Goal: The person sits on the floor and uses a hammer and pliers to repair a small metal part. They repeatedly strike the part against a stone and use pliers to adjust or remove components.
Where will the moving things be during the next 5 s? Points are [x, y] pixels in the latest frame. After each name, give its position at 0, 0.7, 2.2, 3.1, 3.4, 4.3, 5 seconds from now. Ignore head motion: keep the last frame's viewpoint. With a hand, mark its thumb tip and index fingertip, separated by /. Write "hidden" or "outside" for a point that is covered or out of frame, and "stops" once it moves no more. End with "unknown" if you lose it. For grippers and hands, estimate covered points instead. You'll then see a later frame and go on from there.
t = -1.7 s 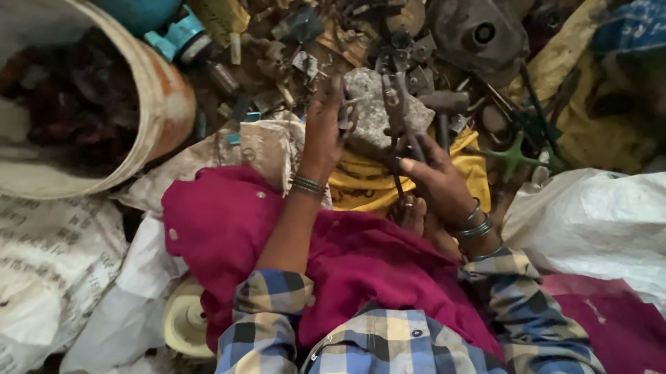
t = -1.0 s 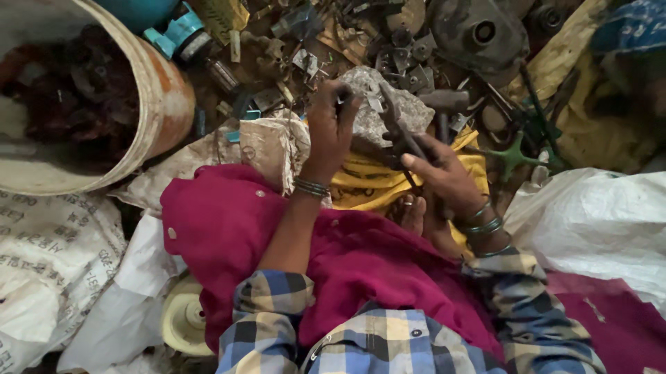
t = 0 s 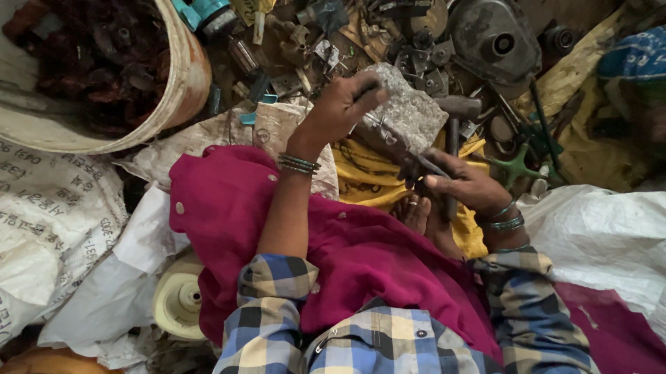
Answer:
metal pliers: [409, 156] [416, 147] [429, 128] [466, 110] [466, 110] [487, 106] [611, 183]
small metal part with protruding screw: [364, 93] [357, 104] [346, 67] [416, 112] [430, 134] [428, 112] [540, 35]
left hand: [385, 95]/[379, 103] [363, 80]/[377, 75] [344, 60]/[340, 40] [417, 128]/[424, 97] [430, 162]/[449, 129] [436, 109]/[429, 84] [539, 47]/[561, 1]
right hand: [425, 181]/[413, 158] [429, 183]/[413, 154] [432, 161]/[419, 144] [456, 130]/[443, 118] [460, 127]/[450, 119] [456, 128]/[451, 119] [626, 226]/[580, 224]

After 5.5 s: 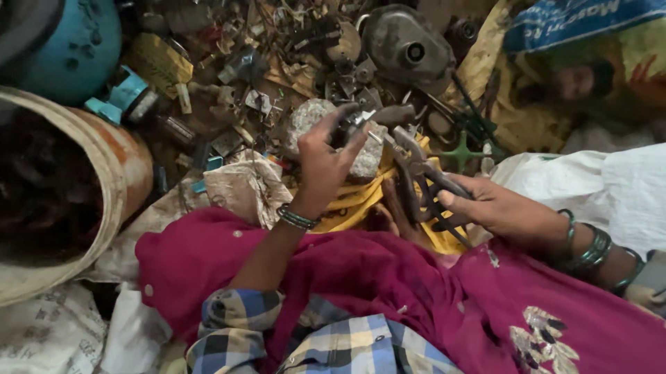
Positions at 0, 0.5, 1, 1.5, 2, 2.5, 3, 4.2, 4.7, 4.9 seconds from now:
metal pliers: [424, 171] [429, 183] [427, 188] [422, 184] [421, 180] [423, 181] [421, 182] [418, 169] [425, 156] [418, 153]
small metal part with protruding screw: [354, 123] [357, 137] [362, 142] [365, 142] [363, 141] [365, 146] [365, 150] [364, 151] [367, 156] [360, 152]
left hand: [367, 128]/[354, 104] [370, 136]/[361, 121] [373, 142]/[363, 124] [376, 144]/[364, 123] [376, 143]/[365, 123] [359, 126]/[369, 140] [365, 135]/[368, 155] [357, 137]/[365, 157] [355, 136]/[365, 149] [350, 132]/[363, 147]
right hand: [440, 199]/[417, 196] [444, 204]/[434, 206] [438, 204]/[425, 197] [431, 203]/[431, 207] [432, 202]/[446, 201] [434, 202]/[451, 203] [431, 203]/[450, 203] [436, 190]/[445, 172] [449, 166]/[450, 151] [437, 179]/[433, 149]

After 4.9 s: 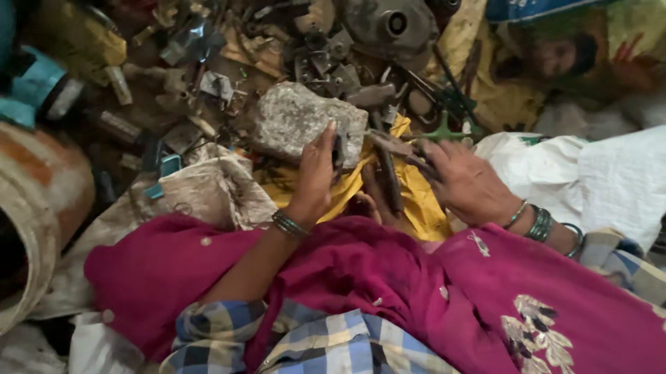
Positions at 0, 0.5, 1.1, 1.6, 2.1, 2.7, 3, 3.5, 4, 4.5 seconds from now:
metal pliers: [406, 152] [406, 161] [401, 162] [403, 164] [410, 162] [410, 155] [420, 158] [415, 164] [402, 168] [403, 167]
small metal part with protruding screw: [341, 149] [348, 136] [353, 139] [355, 141] [361, 144] [355, 145] [357, 152] [353, 144] [349, 141] [353, 145]
left hand: [330, 127]/[345, 143] [342, 129]/[345, 136] [350, 137]/[348, 141] [354, 141]/[350, 140] [360, 143]/[350, 147] [343, 131]/[358, 145] [351, 135]/[369, 153] [341, 133]/[357, 144] [344, 135]/[342, 142] [349, 142]/[341, 143]
right hand: [426, 181]/[422, 147] [412, 184]/[394, 176] [409, 184]/[395, 183] [412, 182]/[406, 190] [415, 191]/[406, 176] [424, 177]/[427, 158] [441, 170]/[445, 147] [419, 191]/[412, 159] [410, 193]/[397, 170] [408, 194]/[394, 175]

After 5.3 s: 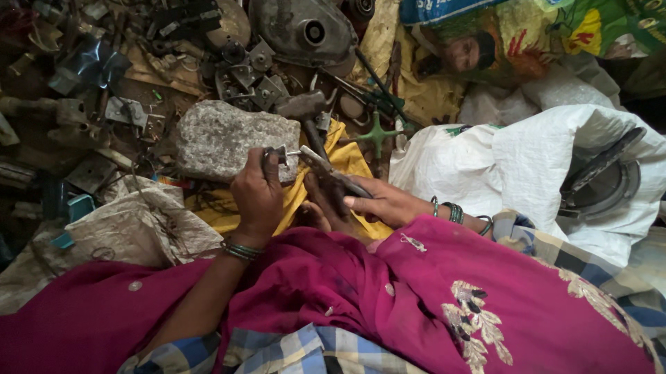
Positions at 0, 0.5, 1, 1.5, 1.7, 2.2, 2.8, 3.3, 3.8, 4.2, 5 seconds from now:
metal pliers: [333, 176] [336, 175] [339, 173] [335, 173] [336, 178] [338, 179] [341, 190] [344, 188] [347, 186] stops
small metal part with protruding screw: [279, 158] [287, 159] [282, 155] [272, 151] [271, 151] [264, 148] [277, 150] [281, 151] [281, 151] [281, 153] [286, 154]
left hand: [275, 152]/[271, 156] [278, 152]/[275, 158] [288, 156]/[278, 150] [278, 152]/[271, 138] [276, 149]/[268, 136] [264, 142]/[262, 136] [275, 144]/[275, 134] [280, 146]/[277, 136] [280, 147]/[278, 140] [281, 146]/[278, 140] [270, 140]/[278, 145]
right hand: [348, 202]/[333, 184] [350, 205]/[346, 188] [350, 201]/[346, 185] [348, 205]/[337, 188] [348, 207]/[332, 188] [365, 228]/[343, 191] [359, 214]/[342, 205] [360, 210]/[347, 207] [362, 208]/[348, 199] [361, 210]/[349, 200] [369, 211]/[355, 190]

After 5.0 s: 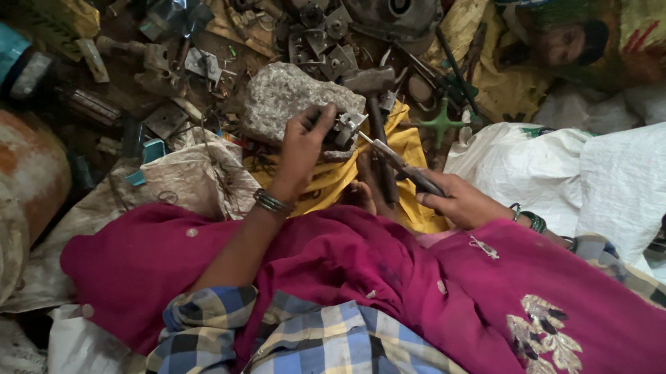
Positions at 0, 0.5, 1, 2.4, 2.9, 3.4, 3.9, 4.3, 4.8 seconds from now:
metal pliers: [404, 168] [401, 171] [391, 172] [399, 164] [399, 167] [397, 164] [398, 161] [407, 143] [398, 164]
small metal part with protruding screw: [347, 127] [345, 135] [339, 138] [327, 115] [337, 122] [338, 124] [339, 123] [337, 123] [332, 116]
left hand: [334, 110]/[339, 116] [343, 116]/[336, 138] [338, 116]/[335, 136] [321, 98]/[317, 98] [334, 104]/[334, 111] [334, 106]/[335, 127] [333, 106]/[335, 122] [329, 103]/[331, 125] [322, 99]/[328, 102]
right hand: [419, 200]/[407, 176] [418, 202]/[405, 175] [413, 199]/[395, 168] [412, 194]/[395, 182] [409, 195]/[392, 182] [408, 192]/[393, 180] [413, 191]/[405, 170] [433, 152]/[424, 125] [409, 196]/[392, 177]

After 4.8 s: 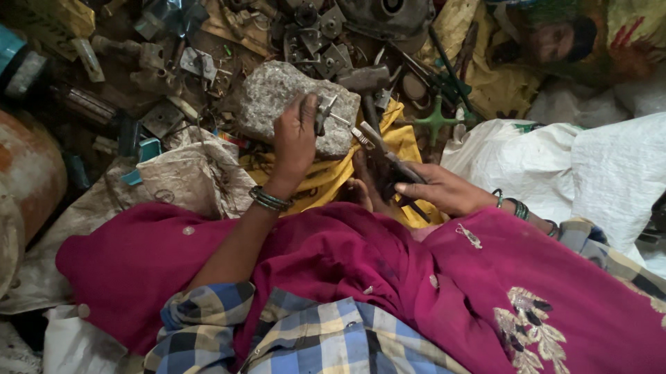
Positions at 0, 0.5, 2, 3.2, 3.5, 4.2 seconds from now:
left hand: [313, 97]/[320, 100] [323, 102]/[327, 116] [311, 96]/[318, 99] [322, 101]/[329, 105] [320, 101]/[321, 113] [303, 93]/[309, 99]
right hand: [400, 192]/[384, 173] [399, 189]/[384, 177] [399, 186]/[384, 160] [399, 186]/[387, 163] [396, 183]/[394, 163] [399, 194]/[386, 157]

